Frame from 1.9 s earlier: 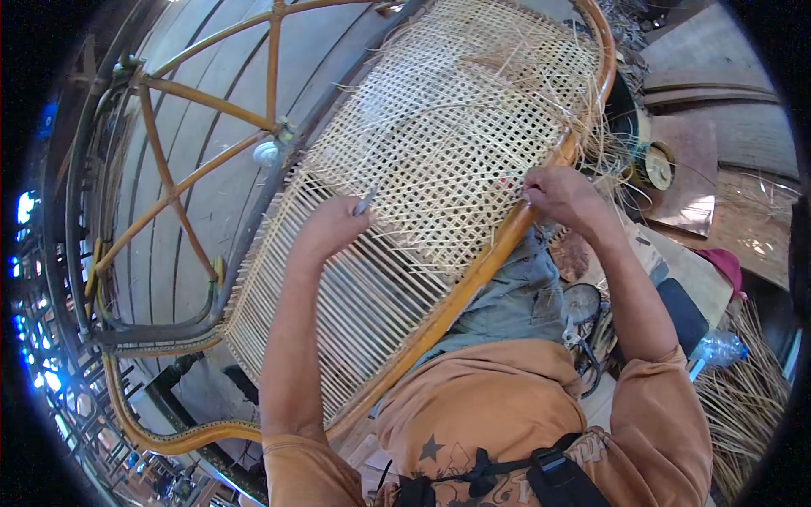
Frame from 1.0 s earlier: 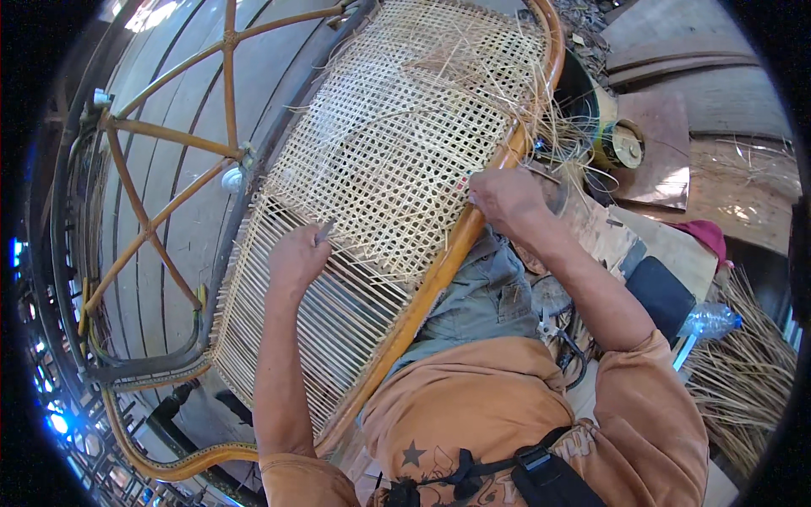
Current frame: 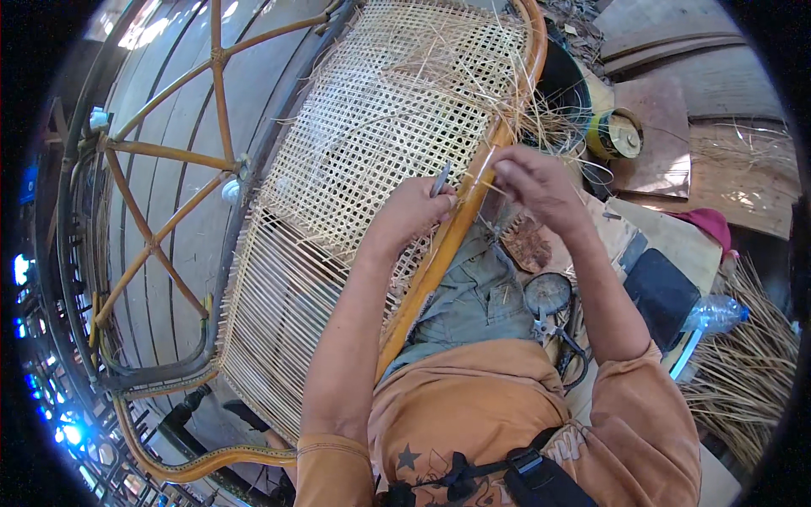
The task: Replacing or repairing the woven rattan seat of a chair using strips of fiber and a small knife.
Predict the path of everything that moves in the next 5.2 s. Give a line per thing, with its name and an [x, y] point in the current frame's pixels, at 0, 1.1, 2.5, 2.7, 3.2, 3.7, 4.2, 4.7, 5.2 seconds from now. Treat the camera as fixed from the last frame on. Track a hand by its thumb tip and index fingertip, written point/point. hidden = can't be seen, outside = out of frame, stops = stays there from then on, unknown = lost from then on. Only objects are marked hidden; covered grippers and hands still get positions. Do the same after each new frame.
small knife with dark handle: [440, 183] [381, 212] [422, 194] [422, 190] [425, 191] stops
short rattan stick: [487, 185] hidden hidden hidden [517, 184] [513, 178] [518, 182] [523, 185] [482, 208]
left hand: [455, 200]/[456, 202] [388, 227]/[371, 229] [443, 206]/[442, 208] stops
right hand: [501, 172]/[495, 172] [467, 201]/[469, 199] [468, 198]/[466, 192] [531, 198]/[529, 192] [541, 189]/[539, 182] [527, 178]/[528, 167] [522, 161]/[518, 157] [537, 182]/[540, 187] [502, 209]/[497, 219]

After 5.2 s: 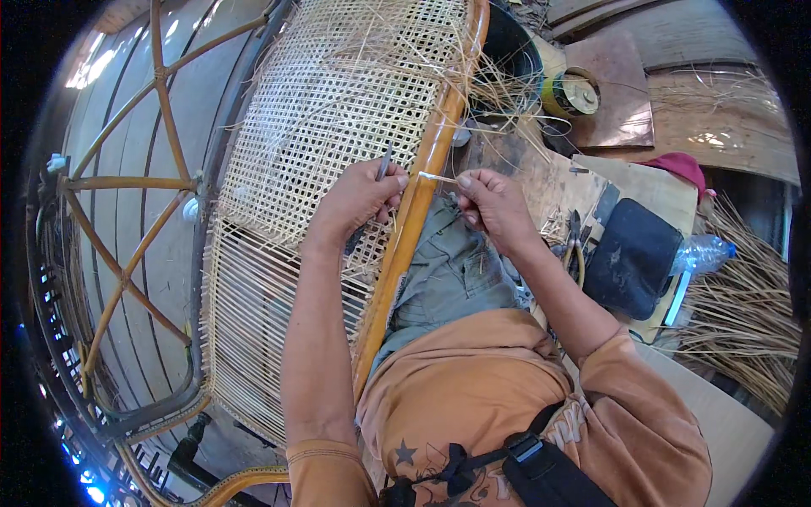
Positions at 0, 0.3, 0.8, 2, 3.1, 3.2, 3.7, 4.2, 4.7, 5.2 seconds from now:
small knife with dark handle: [383, 167] [384, 167] [383, 167] [379, 152] [375, 146] [349, 145] [344, 193] [339, 199] [342, 198] [348, 198]
short rattan stick: [441, 179] [432, 179] [431, 176] [511, 185] [474, 129] [474, 127] hidden hidden hidden hidden
left hand: [405, 182]/[403, 185] [406, 180]/[403, 187] [406, 179]/[402, 186] [395, 177]/[391, 184] [396, 157]/[385, 179] [375, 153]/[367, 181] [351, 214]/[334, 206] [353, 213]/[337, 224] stops
right hand: [461, 177]/[459, 187] [457, 181]/[450, 187] [449, 183]/[444, 183] [530, 194]/[524, 189] [483, 136]/[482, 128] [489, 137]/[488, 126] [436, 207]/[424, 191] [431, 203]/[411, 171] [431, 206]/[413, 167] [433, 210]/[413, 174]

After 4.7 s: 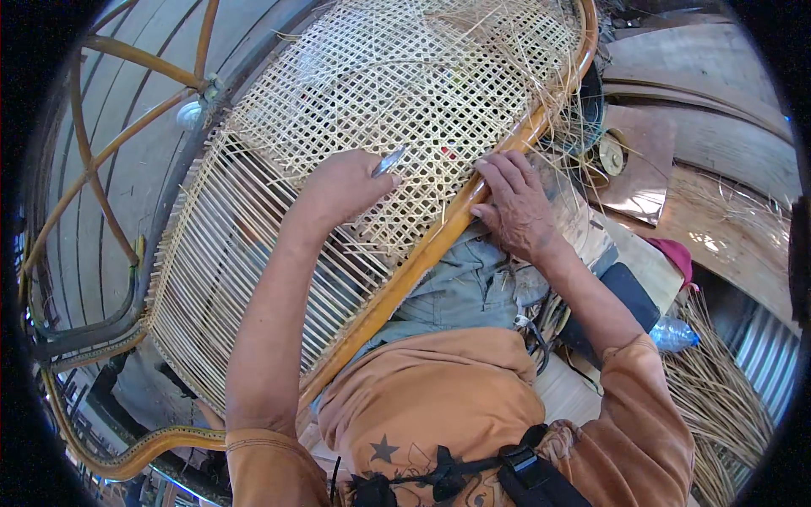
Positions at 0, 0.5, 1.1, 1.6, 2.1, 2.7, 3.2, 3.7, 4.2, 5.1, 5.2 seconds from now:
small knife with dark handle: [387, 162] [392, 165] [364, 148] [514, 210] [505, 136] [506, 185] [500, 178] [488, 166] [505, 167] [375, 265] [340, 275]
left hand: [396, 183]/[369, 188] [394, 184]/[369, 191] [382, 170]/[359, 171] [437, 203]/[427, 204] [452, 217]/[448, 195] [478, 223]/[466, 178] [477, 220]/[472, 176] [430, 196]/[404, 164] [414, 316]/[411, 305] [395, 289]/[388, 267] [355, 289]/[361, 276]
right hand: [476, 209]/[477, 164] [474, 212]/[472, 171] [503, 218]/[513, 184] [485, 229]/[486, 199] [483, 160]/[482, 141] [515, 194]/[517, 185] [512, 181]/[522, 180] [499, 169]/[518, 160] [508, 173]/[531, 172] [403, 245]/[398, 223] [412, 179]/[409, 160]

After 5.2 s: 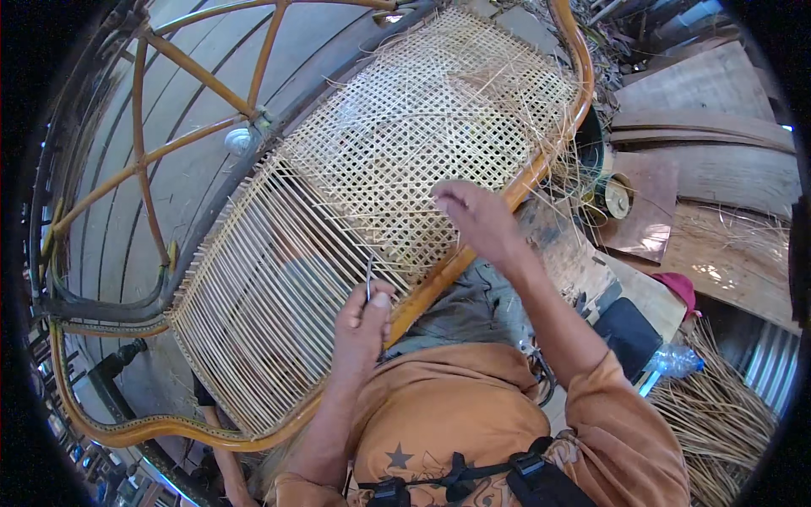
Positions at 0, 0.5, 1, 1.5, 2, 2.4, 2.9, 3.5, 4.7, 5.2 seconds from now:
small knife with dark handle: [369, 284] [366, 218] [416, 203] [382, 176] [422, 205] [311, 184] [345, 198] [352, 191] [384, 202] [310, 184]
left hand: [381, 296]/[386, 288] [358, 222]/[352, 231] [404, 201]/[400, 205] [423, 198]/[422, 201] [419, 207]/[409, 207] [384, 194]/[362, 194] [342, 198]/[314, 202] [406, 204]/[401, 207] [372, 194]/[352, 196] [387, 199]/[369, 198]
right hand: [435, 209]/[433, 195] [418, 194]/[423, 195] [462, 216]/[468, 221] [461, 226]/[474, 232] [460, 227]/[472, 232] [456, 220]/[455, 213] [423, 199]/[429, 194] [450, 219]/[461, 226] [410, 202]/[419, 206] [415, 218]/[425, 222]

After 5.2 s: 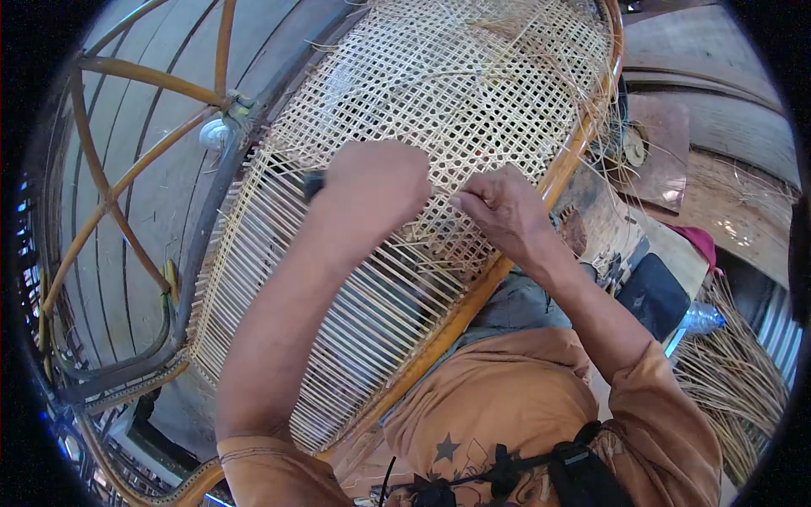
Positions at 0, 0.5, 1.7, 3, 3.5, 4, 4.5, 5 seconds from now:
small knife with dark handle: [316, 185] [369, 172] [333, 180] [410, 179] [407, 187] [371, 203] [373, 197] [314, 192]
left hand: [419, 188]/[394, 188] [431, 193]/[425, 192] [408, 192]/[401, 192] [409, 198]/[388, 187] [405, 203]/[386, 208] [368, 215]/[349, 220] [386, 210]/[359, 216] [385, 189]/[377, 192]
right hand: [455, 204]/[464, 205] [472, 213]/[476, 210] [457, 204]/[465, 204] [487, 191]/[493, 180] [479, 193]/[484, 190] [473, 192]/[479, 183] [417, 204]/[422, 202] [452, 207]/[455, 205]

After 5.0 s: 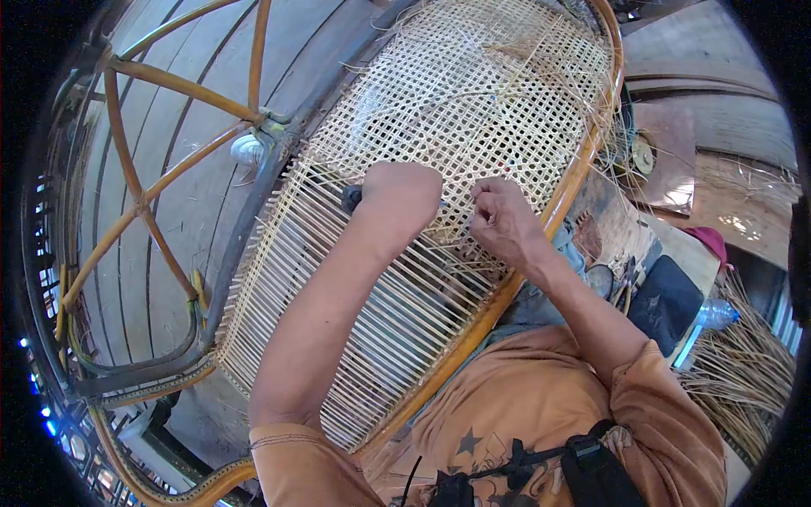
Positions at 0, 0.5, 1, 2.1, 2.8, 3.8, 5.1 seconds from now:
small knife with dark handle: [355, 199] [383, 176] [360, 185] [289, 229] [346, 183] [315, 197] [428, 192]
left hand: [420, 197]/[413, 201] [440, 196]/[436, 198] [441, 205]/[417, 201] [389, 210]/[358, 214] [414, 192]/[409, 193] [392, 198]/[375, 196] [410, 211]/[403, 209]
right hand: [480, 214]/[482, 212] [480, 216]/[479, 213] [470, 214]/[471, 209] [456, 189]/[462, 185] [459, 212]/[462, 213] [452, 203]/[454, 202] [458, 194]/[463, 186]

